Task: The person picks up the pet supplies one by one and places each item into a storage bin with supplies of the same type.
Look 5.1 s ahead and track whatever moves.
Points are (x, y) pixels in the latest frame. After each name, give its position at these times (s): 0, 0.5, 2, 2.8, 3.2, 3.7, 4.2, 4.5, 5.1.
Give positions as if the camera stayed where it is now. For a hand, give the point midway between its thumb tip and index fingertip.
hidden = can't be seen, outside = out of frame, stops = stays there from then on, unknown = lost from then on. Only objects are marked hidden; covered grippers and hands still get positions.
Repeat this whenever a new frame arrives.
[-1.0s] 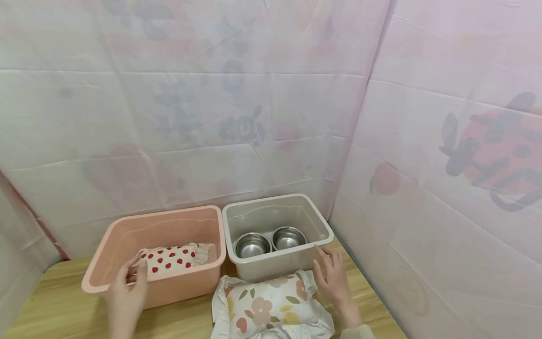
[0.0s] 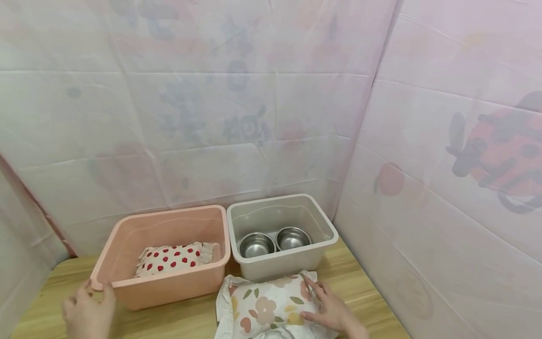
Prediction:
white floral pillow with ruffled edge: (272, 305) (271, 305) (271, 305) (266, 307) (265, 306) (263, 305) (261, 303) (258, 303) (255, 301)
right hand: (309, 300) (304, 308) (299, 305) (295, 305) (296, 305) (296, 302) (294, 299) (292, 297) (289, 295)

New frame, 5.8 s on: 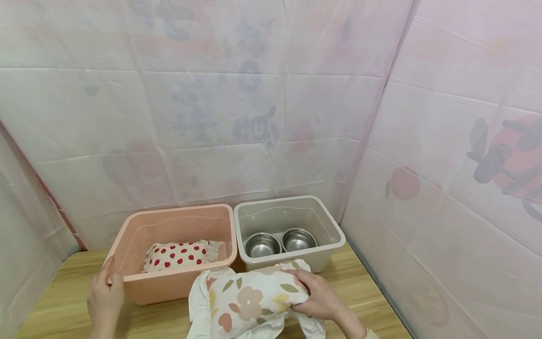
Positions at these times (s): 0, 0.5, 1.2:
white floral pillow with ruffled edge: (256, 297) (253, 289) (251, 278)
right hand: (292, 293) (290, 283) (289, 272)

